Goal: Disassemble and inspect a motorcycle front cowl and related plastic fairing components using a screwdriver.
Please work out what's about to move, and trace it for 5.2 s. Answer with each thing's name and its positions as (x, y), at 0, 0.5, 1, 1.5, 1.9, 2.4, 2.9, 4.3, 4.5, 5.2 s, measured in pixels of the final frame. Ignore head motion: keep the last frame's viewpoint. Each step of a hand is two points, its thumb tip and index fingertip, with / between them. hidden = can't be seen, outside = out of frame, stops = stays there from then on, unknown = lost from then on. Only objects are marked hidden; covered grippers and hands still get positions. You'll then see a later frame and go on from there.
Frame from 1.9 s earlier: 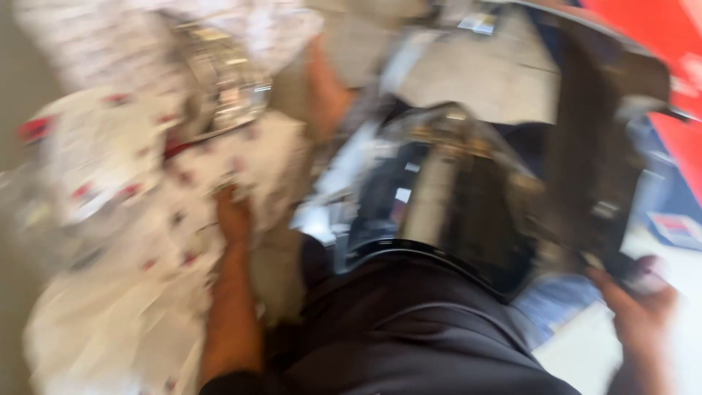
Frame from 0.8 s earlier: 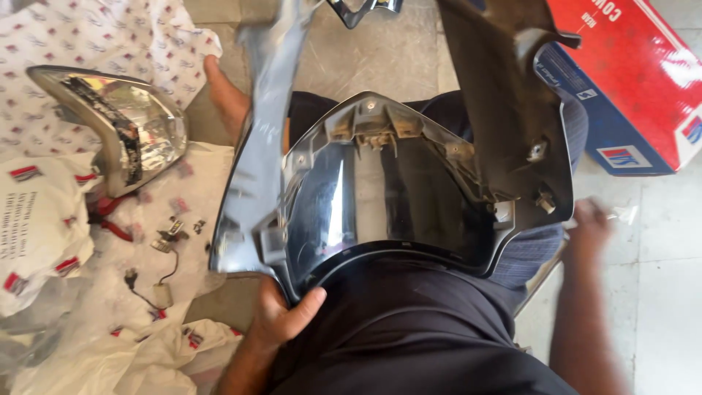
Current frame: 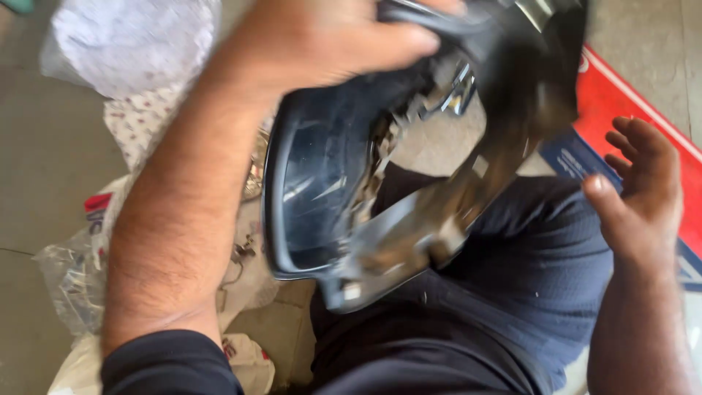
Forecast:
black motorcycle front cowl with visor: (406, 148) (479, 192) (473, 190) (451, 186) (457, 189) (482, 186) (475, 185) (502, 219) (486, 201) (466, 183)
left hand: (426, 44)/(441, 22) (565, 154)/(589, 87) (434, 104)/(407, 111) (417, 91)/(383, 108) (426, 91)/(399, 102) (338, 239)/(357, 179) (320, 227)/(363, 198) (361, 78)/(433, 84) (385, 65)/(454, 75) (436, 67)/(451, 68)
right hand: (586, 173)/(637, 126) (620, 213)/(621, 212) (660, 115)/(634, 91) (508, 94)/(542, 110) (523, 92)/(556, 107) (540, 103)/(573, 86) (540, 100)/(570, 84) (623, 142)/(635, 105) (668, 160)/(661, 137) (588, 230)/(583, 194)

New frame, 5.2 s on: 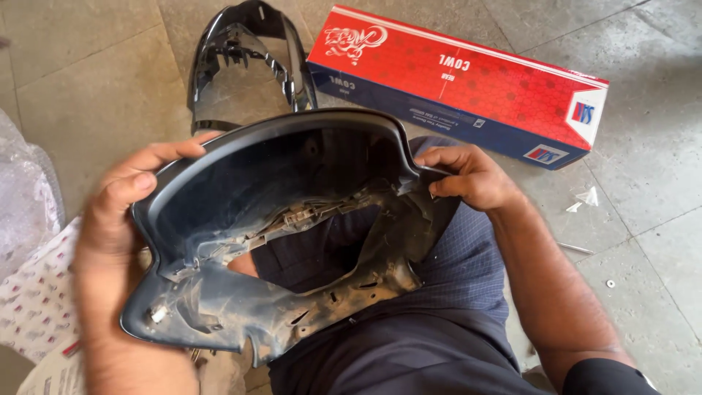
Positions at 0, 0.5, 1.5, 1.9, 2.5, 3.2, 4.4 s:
black motorcycle front cowl with visor: (291, 225) (283, 208) (284, 215) (278, 216) (289, 218) (298, 184) (283, 175)
left hand: (153, 176)/(195, 154) (426, 208)/(381, 157) (417, 207)/(410, 187) (407, 209)/(410, 190) (415, 219)/(418, 201) (414, 222)/(420, 195) (410, 240)/(423, 199)
right hand: (436, 191)/(413, 165) (438, 195)/(422, 168) (437, 193)/(439, 132) (440, 178)/(441, 145) (452, 191)/(446, 180) (535, 262)/(542, 263) (607, 315)/(625, 289)

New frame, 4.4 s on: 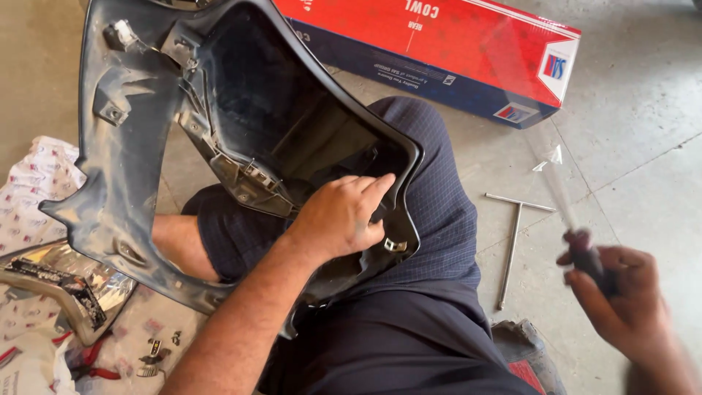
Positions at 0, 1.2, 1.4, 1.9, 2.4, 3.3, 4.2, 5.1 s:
black motorcycle front cowl with visor: (225, 159) (238, 178) (233, 176) (227, 174) (227, 161) (234, 203) (236, 225) (221, 233)
long screwdriver with purple and black handle: (570, 225) (460, 268) (454, 268) (471, 282) (422, 241) (481, 179) (460, 244) (457, 221)
left hand: (378, 219)/(388, 174) (379, 196)/(384, 168) (380, 193)/(383, 164) (372, 201)/(380, 165) (380, 171)/(379, 138) (375, 204)/(377, 174) (427, 262)/(421, 210) (384, 217)/(346, 185)
right hand: (577, 279)/(595, 252) (486, 335)/(497, 288) (494, 339)/(486, 307) (506, 355)/(513, 310) (430, 304)/(438, 266) (516, 211)/(508, 181) (478, 291)/(480, 258) (485, 259)/(482, 225)

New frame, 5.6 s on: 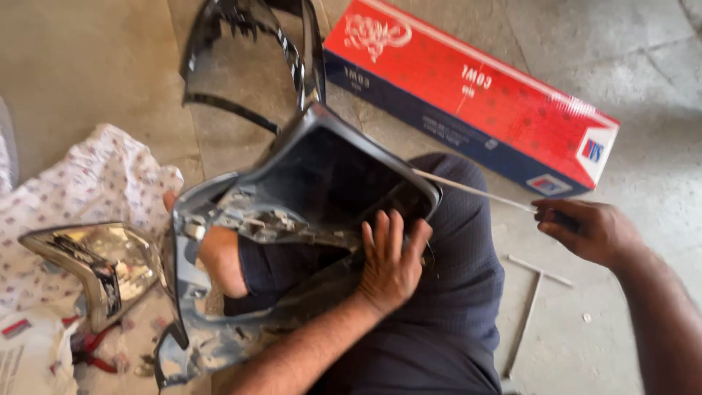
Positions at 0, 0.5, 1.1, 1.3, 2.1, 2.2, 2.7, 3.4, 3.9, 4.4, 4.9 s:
black motorcycle front cowl with visor: (296, 230) (289, 237) (296, 246) (298, 251) (289, 227) (293, 228) (277, 236) (294, 259) (312, 244) (305, 243) (296, 250)
long screwdriver with purple and black handle: (499, 200) (490, 220) (474, 191) (476, 191) (474, 283) (473, 288) (464, 201) (468, 208) (477, 244) (472, 249) (492, 288)
left hand: (416, 258)/(423, 228) (413, 257)/(426, 228) (412, 262)/(424, 234) (415, 263)/(427, 238) (413, 265)/(426, 249) (414, 265)/(426, 252) (391, 245)/(394, 219) (412, 299)/(420, 279) (419, 324)/(426, 287) (251, 117)/(261, 110) (242, 125)/(259, 146)
right hand: (542, 228)/(540, 204) (512, 251)/(523, 238) (504, 216)/(522, 207) (498, 214)/(513, 200) (475, 313)/(491, 328) (478, 311)/(488, 325) (485, 238)/(504, 229) (483, 238)/(504, 218) (484, 281)/(503, 269) (492, 275)/(495, 281) (513, 330)/(523, 320)

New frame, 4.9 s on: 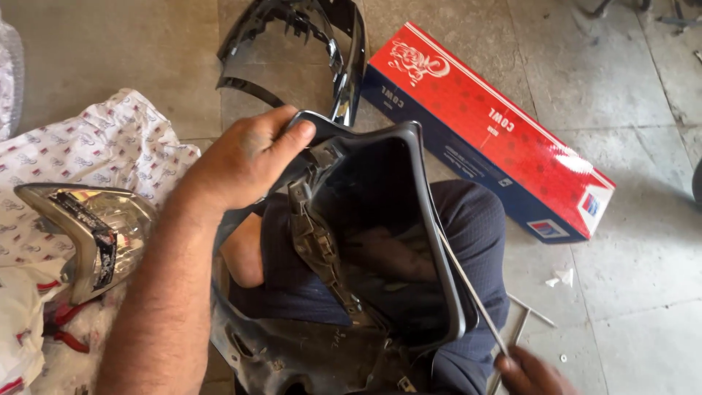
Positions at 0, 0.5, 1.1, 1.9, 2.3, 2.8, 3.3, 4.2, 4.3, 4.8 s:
black motorcycle front cowl with visor: (335, 258) (332, 270) (331, 277) (374, 255) (370, 250) (340, 275) (327, 287) (309, 286) (306, 288) (323, 303)
long screwdriver with purple and black handle: (485, 316) (473, 227) (464, 208) (458, 214) (449, 214) (458, 255) (446, 221) (454, 251) (454, 255) (475, 243)
left hand: (307, 125)/(309, 148) (300, 159)/(310, 161) (247, 177)/(270, 166) (363, 193)/(405, 148) (347, 178)/(375, 108) (334, 167)/(373, 126) (317, 186)/(365, 133) (305, 158)/(354, 140) (306, 160)/(352, 144) (313, 186)/(365, 153)
right hand: (504, 359)/(510, 350) (495, 247)/(508, 246) (488, 223)/(501, 217) (489, 227)/(499, 219) (480, 229)/(487, 226) (489, 282)/(500, 287) (476, 239)/(486, 232) (484, 271)/(494, 280) (486, 276)/(502, 290) (500, 265)/(519, 274)

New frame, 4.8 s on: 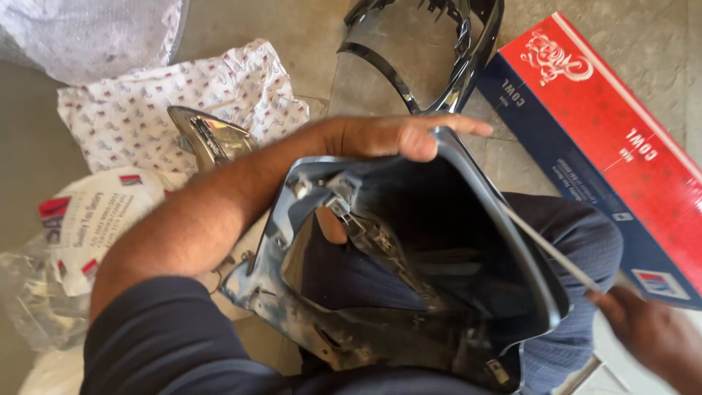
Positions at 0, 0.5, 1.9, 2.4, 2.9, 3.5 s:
black motorcycle front cowl with visor: (400, 263) (383, 244) (521, 248) (446, 212) (388, 179) (369, 184)
long screwdriver with purple and black handle: (565, 263) (608, 226) hidden hidden hidden (571, 369)
left hand: (431, 146)/(486, 128) (387, 145)/(414, 139) (376, 200)/(375, 181) (285, 286)/(293, 225) (400, 298)/(399, 308) (482, 292)/(505, 302)
right hand: (590, 295)/(611, 313) (637, 258)/(646, 265) (618, 257)/(627, 249) unknown

